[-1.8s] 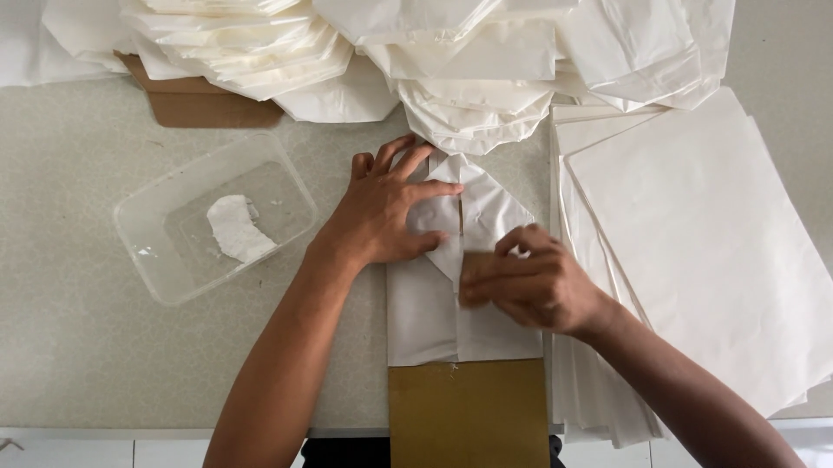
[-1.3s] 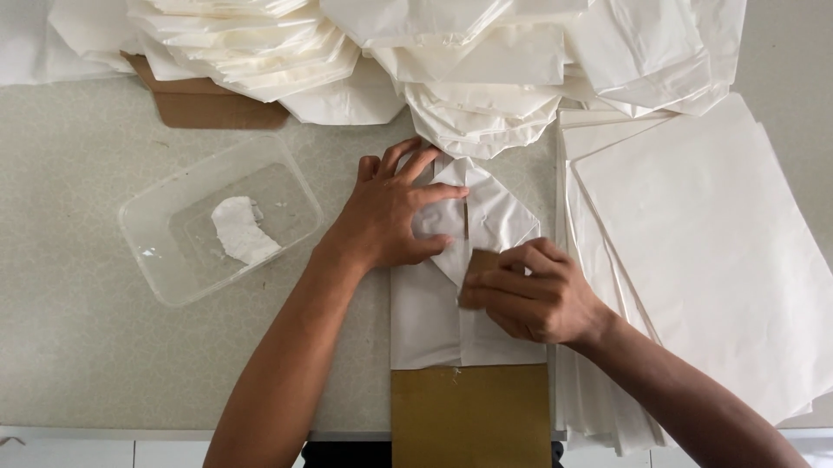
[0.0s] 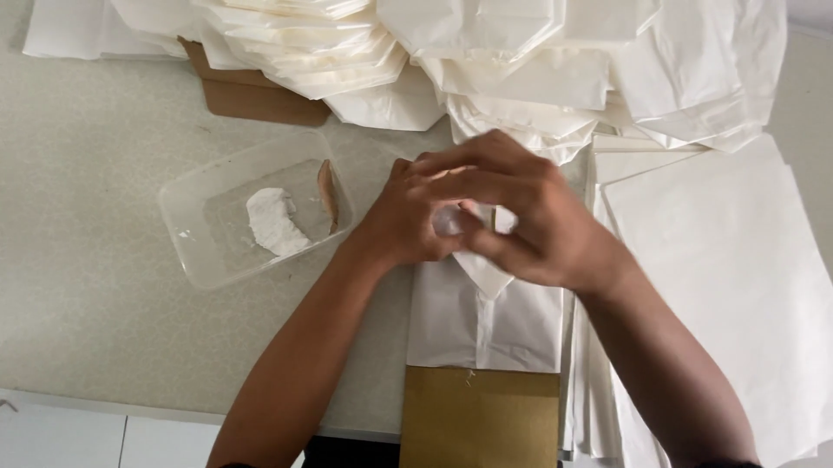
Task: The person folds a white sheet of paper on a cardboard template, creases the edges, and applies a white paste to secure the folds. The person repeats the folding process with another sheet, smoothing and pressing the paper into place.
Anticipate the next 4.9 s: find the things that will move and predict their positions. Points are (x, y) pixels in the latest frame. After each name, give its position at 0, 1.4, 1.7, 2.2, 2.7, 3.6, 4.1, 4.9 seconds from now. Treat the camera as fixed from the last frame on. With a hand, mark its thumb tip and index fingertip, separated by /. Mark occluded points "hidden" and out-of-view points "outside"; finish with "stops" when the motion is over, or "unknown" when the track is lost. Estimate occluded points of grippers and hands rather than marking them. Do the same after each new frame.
left hand: (475, 230)/(485, 189) (465, 207)/(465, 195) (460, 200)/(468, 201) (465, 192)/(485, 192) (464, 198)/(480, 204) (465, 272)/(489, 226) (491, 275)/(491, 233) (505, 249)/(494, 240)
right hand: (444, 218)/(415, 198) (504, 224)/(507, 198) (503, 215)/(504, 193) (519, 205)/(514, 193) (512, 220)/(508, 209) (517, 218)/(508, 215) (531, 278)/(512, 225) (525, 270)/(542, 244)

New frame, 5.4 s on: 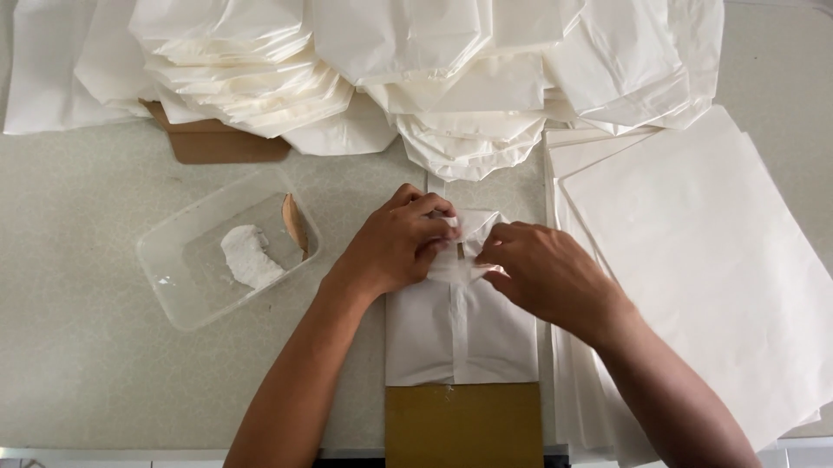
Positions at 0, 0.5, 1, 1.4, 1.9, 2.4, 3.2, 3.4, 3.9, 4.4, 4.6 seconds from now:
brown cardboard template: (462, 411) (462, 411) (462, 411) (462, 411) (462, 411) (462, 411) (462, 411) (444, 415) (442, 415) (455, 403) (487, 366)
folded white paper bag: (461, 298) (462, 299) (463, 299) (466, 298) (469, 298) (464, 294) (457, 296) (449, 302) (442, 300) (441, 281) (429, 233)
left hand: (444, 241)/(443, 245) (446, 245)/(452, 243) (436, 237)/(445, 250) (454, 246)/(457, 238) (463, 284)/(455, 252) (466, 235)/(455, 239) (444, 219)/(442, 206) (443, 225)/(445, 204) (433, 217)/(435, 222) (423, 194)/(426, 202) (370, 155)/(372, 161)
right hand: (492, 277)/(483, 266) (482, 267)/(478, 261) (478, 250)/(486, 251) (483, 256)/(477, 253) (467, 278)/(465, 239) (470, 237)/(477, 245) (463, 241)/(472, 206) (462, 245)/(464, 215) (441, 212)/(454, 226) (442, 202)/(454, 162) (484, 235)/(515, 147)

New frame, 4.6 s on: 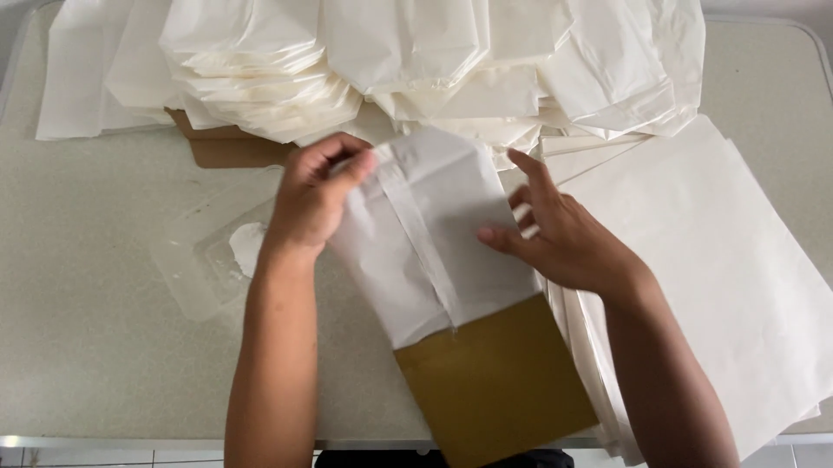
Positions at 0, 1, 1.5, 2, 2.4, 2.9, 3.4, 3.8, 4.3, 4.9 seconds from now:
brown cardboard template: (484, 354) (522, 382) (527, 369) (526, 370) (528, 365) (615, 366) (483, 318) stops
folded white paper bag: (429, 234) (439, 265) (471, 257) (472, 262) (464, 243) (431, 150) (465, 166) (458, 281) (458, 285) (463, 185)
left hand: (375, 162)/(377, 168) (356, 193)/(339, 218) (420, 179)/(418, 204) (422, 185)/(413, 209) (407, 168)/(408, 189) (294, 116)/(322, 121) (355, 150)/(355, 144) (430, 209)/(435, 199) (406, 205)/(405, 207) (367, 175)/(364, 169)
right hand: (481, 235)/(509, 156) (555, 341)/(570, 266) (548, 334)/(568, 292) (548, 345)/(572, 314) (594, 403)/(608, 361) (711, 360)/(694, 362) (598, 246)/(585, 255) (505, 189)/(505, 142) (457, 206)/(453, 191) (486, 184)/(497, 171)

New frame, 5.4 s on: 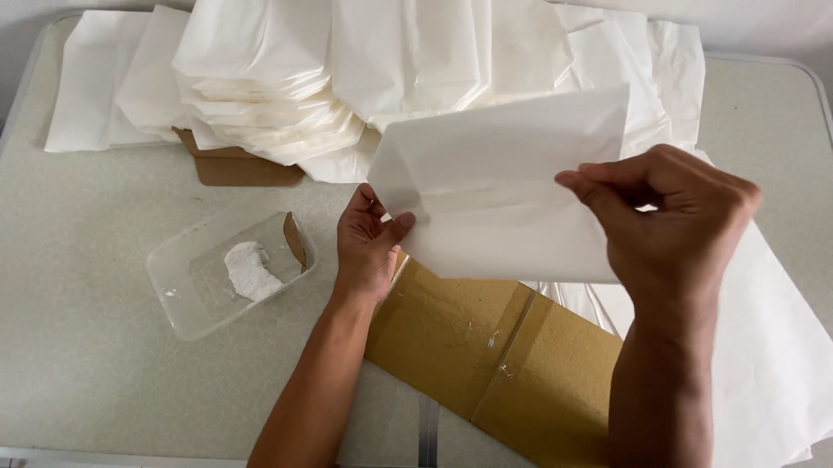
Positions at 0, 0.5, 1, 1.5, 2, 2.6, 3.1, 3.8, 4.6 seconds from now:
brown cardboard template: (495, 354) (495, 354) (495, 354) (495, 354) (495, 354) (495, 354) (495, 354) (495, 354) (534, 364)
folded white paper bag: (501, 189) (471, 147) (468, 150) (445, 114) (443, 107) (475, 94) (367, 69) (393, 44) (445, 67)
left hand: (412, 218)/(386, 206) (401, 205)/(378, 198) (392, 201)/(376, 193) (407, 208)/(386, 179) (434, 209)/(428, 202) (458, 224)/(466, 232) (469, 232)/(457, 248) (459, 241)/(445, 267) (462, 234)/(451, 266)
right hand: (561, 164)/(584, 173) (547, 184)/(546, 179) (616, 133)/(531, 173) (500, 209)/(518, 238) (466, 204)/(464, 219) (518, 168)/(513, 163) (477, 180)/(493, 200) (401, 107)/(397, 113) (589, 241)/(595, 227)

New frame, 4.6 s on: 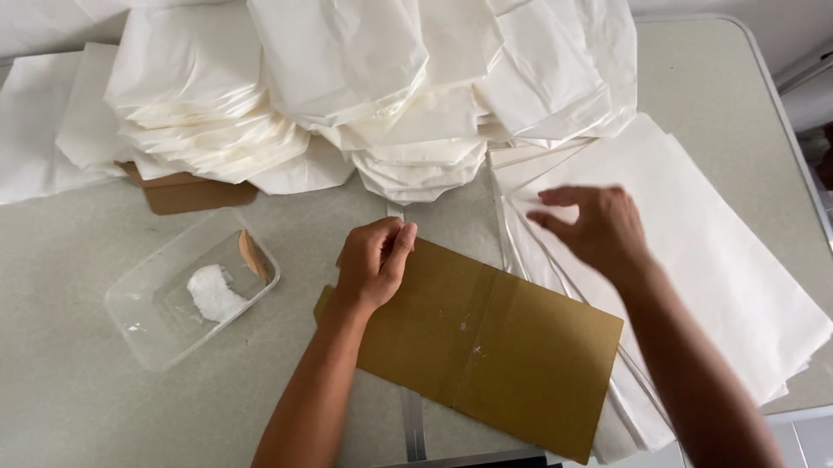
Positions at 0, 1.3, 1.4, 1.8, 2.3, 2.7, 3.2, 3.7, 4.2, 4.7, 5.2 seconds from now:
brown cardboard template: (469, 333) (460, 355) (448, 382) (369, 288) (373, 268) (434, 271) (461, 264) (445, 267) (425, 279) (425, 279) (417, 285)
white paper sheet: (683, 254) (634, 227) (624, 235) (610, 285) (494, 322) (528, 305) (377, 308) (501, 324) stops
left hand: (409, 224)/(407, 257) (426, 321)/(404, 280) (397, 330)/(360, 313) (226, 337)/(217, 353) (283, 317)/(291, 302) (368, 320)/(372, 308) (384, 345)/(391, 312) (378, 358)/(385, 321) (388, 330)/(395, 306) (393, 329)/(385, 299) (401, 324)/(364, 274)
right hand: (536, 213)/(541, 199) (622, 203)/(627, 218) (642, 212)/(641, 228) (504, 326)/(520, 347) outside/(366, 437) (501, 360)/(491, 321) (519, 313)/(524, 294) (491, 306)/(509, 298) (416, 314)/(431, 287) (298, 316)/(300, 292) (505, 251)/(500, 234)

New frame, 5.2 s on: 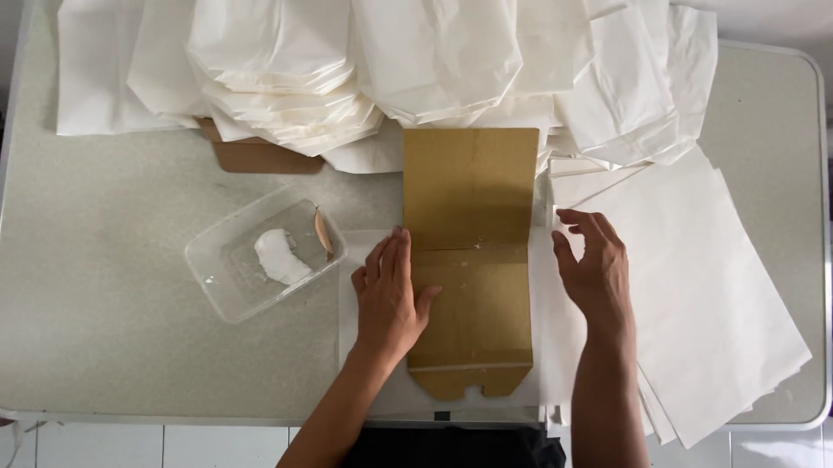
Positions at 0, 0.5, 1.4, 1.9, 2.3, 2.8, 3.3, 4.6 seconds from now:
brown cardboard template: (469, 257) (476, 250) (474, 249) (470, 248) (477, 240) (471, 225) stops
white paper sheet: (547, 319) (553, 322) (556, 332) (555, 329) (553, 328) (551, 336) (481, 342) (476, 333)
left hand: (436, 289)/(408, 235) (427, 269)/(417, 226) (451, 274)/(415, 231) (452, 287)/(408, 233) (464, 345)/(440, 252) (459, 345)/(441, 252) (451, 306)/(448, 251) (444, 318)/(450, 279)
right hand: (560, 235)/(558, 216) (536, 255)/(553, 235) (533, 282)/(553, 239) (576, 281)/(603, 244) (580, 285)/(598, 253) (531, 271)/(539, 268) (465, 303)/(464, 275) (318, 221)/(311, 216)

